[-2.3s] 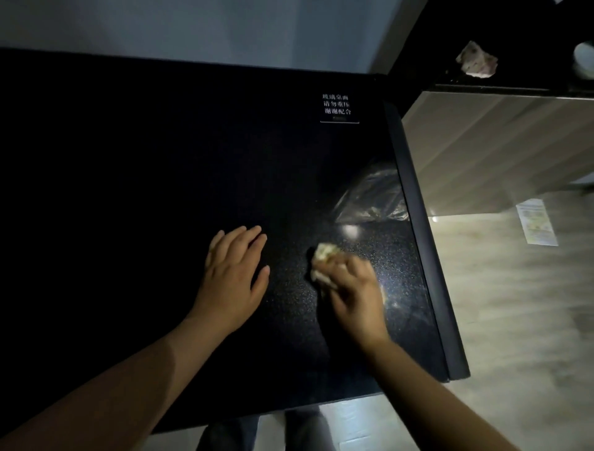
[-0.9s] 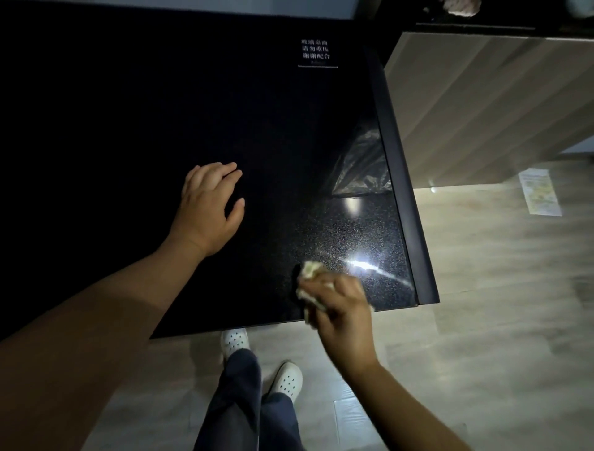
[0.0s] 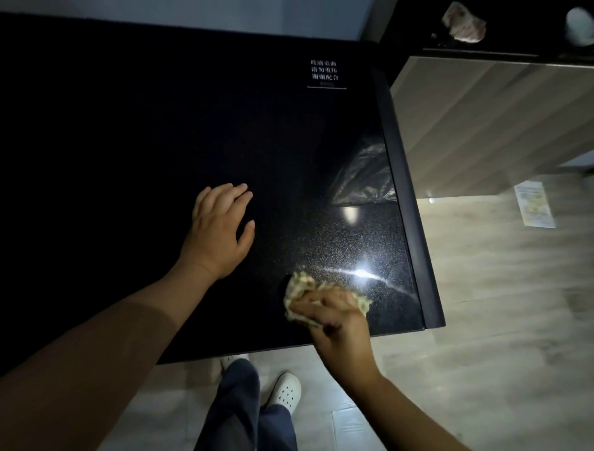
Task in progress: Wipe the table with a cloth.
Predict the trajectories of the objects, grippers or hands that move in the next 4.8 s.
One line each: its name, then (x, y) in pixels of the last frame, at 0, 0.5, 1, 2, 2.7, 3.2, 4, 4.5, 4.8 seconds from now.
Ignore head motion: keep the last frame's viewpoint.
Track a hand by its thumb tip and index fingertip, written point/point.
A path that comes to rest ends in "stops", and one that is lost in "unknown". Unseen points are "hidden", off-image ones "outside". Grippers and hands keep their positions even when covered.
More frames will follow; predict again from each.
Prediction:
yellow checkered cloth: (311, 294) (337, 182) (322, 79) (282, 73) (282, 114) (286, 100) (275, 170) (287, 154) (269, 220)
left hand: (253, 220)/(246, 193) (252, 212)/(247, 193) (235, 123)/(219, 102) (233, 118)/(224, 106) (231, 118)/(223, 104) (231, 119)/(222, 102) (228, 130)/(224, 112) (207, 227)/(204, 204) (206, 228)/(203, 201)
right hand: (302, 314)/(291, 305) (337, 177)/(339, 164) (316, 80)/(319, 72) (272, 83)/(272, 84) (280, 130)/(272, 124) (282, 119)/(279, 112) (274, 191)/(267, 181) (280, 175)/(278, 167) (267, 231)/(264, 227)

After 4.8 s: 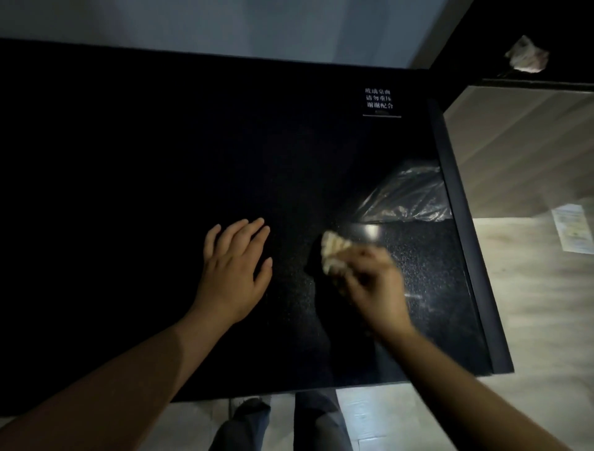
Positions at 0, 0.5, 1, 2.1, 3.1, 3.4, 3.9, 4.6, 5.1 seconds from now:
yellow checkered cloth: (333, 253) (337, 337) (314, 368) (317, 71) (278, 102) (293, 103) (309, 106) (291, 176) (315, 140)
left hand: (269, 257)/(263, 229) (269, 257)/(264, 227) (267, 257)/(262, 227) (248, 152)/(232, 133) stops
right hand: (332, 265)/(327, 259) (323, 368)/(316, 350) (308, 388)/(303, 375) (317, 71)/(316, 66) (280, 107)/(278, 103) (293, 116)/(292, 111) (305, 116)/(307, 113) (288, 185)/(288, 183) (314, 150)/(316, 143)

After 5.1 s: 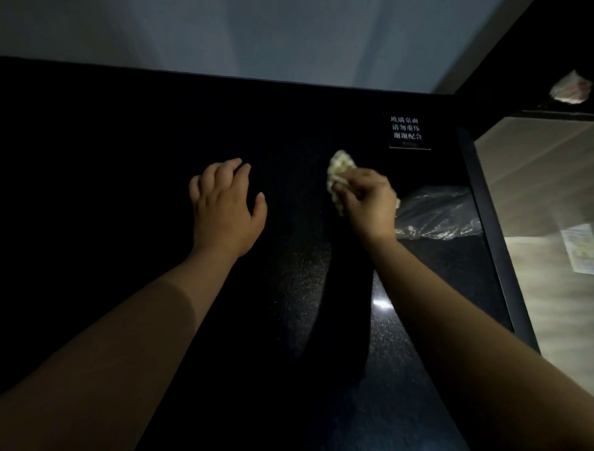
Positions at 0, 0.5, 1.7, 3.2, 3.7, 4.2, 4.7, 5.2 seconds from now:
yellow checkered cloth: (339, 177) (344, 218) (333, 310) (323, 148) (310, 88) (285, 116) (270, 178) (275, 190)
left hand: (259, 193)/(243, 167) (247, 318)/(245, 285) (242, 328)/(240, 291) (220, 195)/(211, 173) stops
right hand: (337, 188)/(339, 180) (342, 228)/(342, 220) (324, 334)/(325, 320) (326, 140)/(324, 131) (308, 85)/(310, 88) (290, 123)/(288, 121) (274, 186)/(266, 181) (276, 212)/(266, 197)

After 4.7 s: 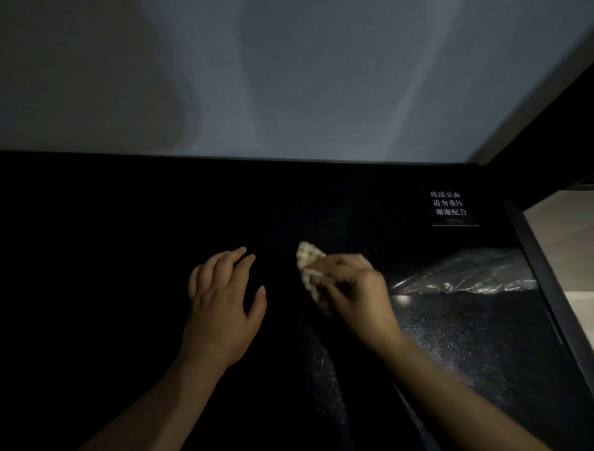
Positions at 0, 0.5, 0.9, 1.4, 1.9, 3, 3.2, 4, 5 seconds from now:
yellow checkered cloth: (311, 268) (317, 281) (344, 265) (344, 297) (339, 390) outside outside (287, 169) (264, 216)
left hand: (260, 286)/(251, 259) (261, 286)/(251, 257) (259, 287)/(251, 257) (245, 316)/(244, 283) outside/(219, 413) outside/(210, 420) outside/(208, 427) (193, 247)/(186, 224) (192, 247)/(186, 223)
right hand: (316, 277)/(307, 271) (318, 305)/(308, 289) (338, 282)/(336, 269) (339, 316)/(335, 302) (339, 410)/(334, 390) outside outside (289, 162)/(291, 155) (261, 233)/(260, 223)

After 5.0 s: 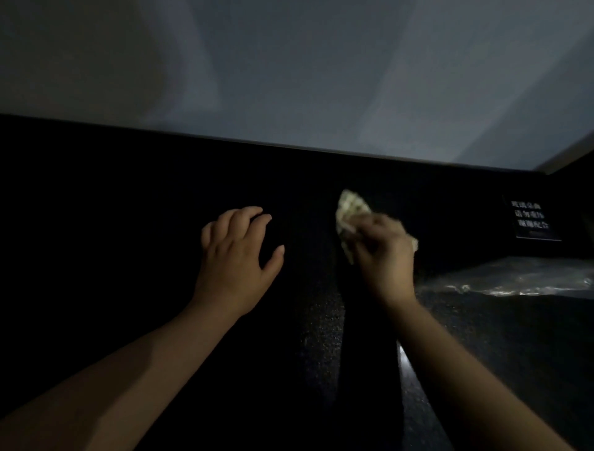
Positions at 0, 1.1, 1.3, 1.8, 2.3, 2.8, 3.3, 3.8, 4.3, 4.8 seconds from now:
yellow checkered cloth: (350, 216) (370, 266) (342, 363) (364, 323) (386, 344) (407, 381) outside outside outside (350, 330)
left hand: (279, 246)/(265, 218) (279, 247)/(266, 218) (272, 250)/(259, 226) (291, 403)/(284, 359) (293, 399)/(286, 355) (289, 394)/(284, 352) outside outside outside (130, 403)/(148, 341)
right hand: (346, 234)/(344, 224) (365, 285)/(361, 272) (343, 394)/(331, 376) (363, 347)/(355, 333) (372, 365)/(372, 350) (394, 398)/(397, 382) outside outside outside (341, 331)/(341, 316)

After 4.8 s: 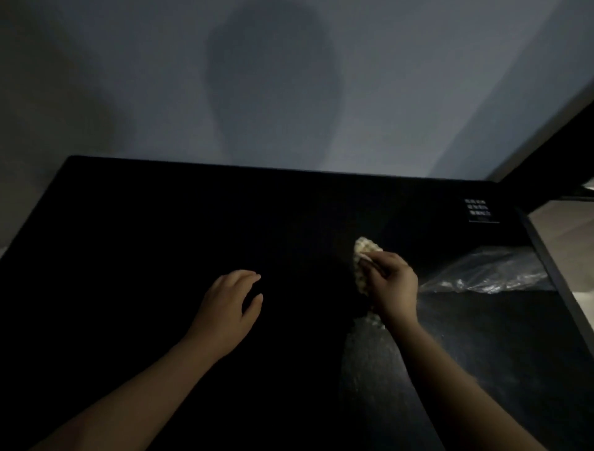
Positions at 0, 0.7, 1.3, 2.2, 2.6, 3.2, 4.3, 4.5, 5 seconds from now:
yellow checkered cloth: (365, 260) (341, 177) (342, 184) (348, 204) (352, 213) (362, 230) (336, 303) (356, 274) (352, 319)
left hand: (262, 291)/(262, 269) (266, 228)/(255, 216) (273, 234)/(255, 216) (274, 235)/(255, 214) (281, 246)/(256, 213) (279, 283)/(267, 254) (269, 317)/(262, 285) (268, 319)/(262, 288) (262, 355)/(259, 318)
right hand: (360, 261)/(359, 255) (336, 179)/(337, 178) (341, 184)/(340, 181) (342, 217)/(341, 211) (350, 219)/(348, 214) (360, 229)/(358, 223) (335, 313)/(329, 302) (347, 284)/(346, 276) (348, 322)/(346, 313)

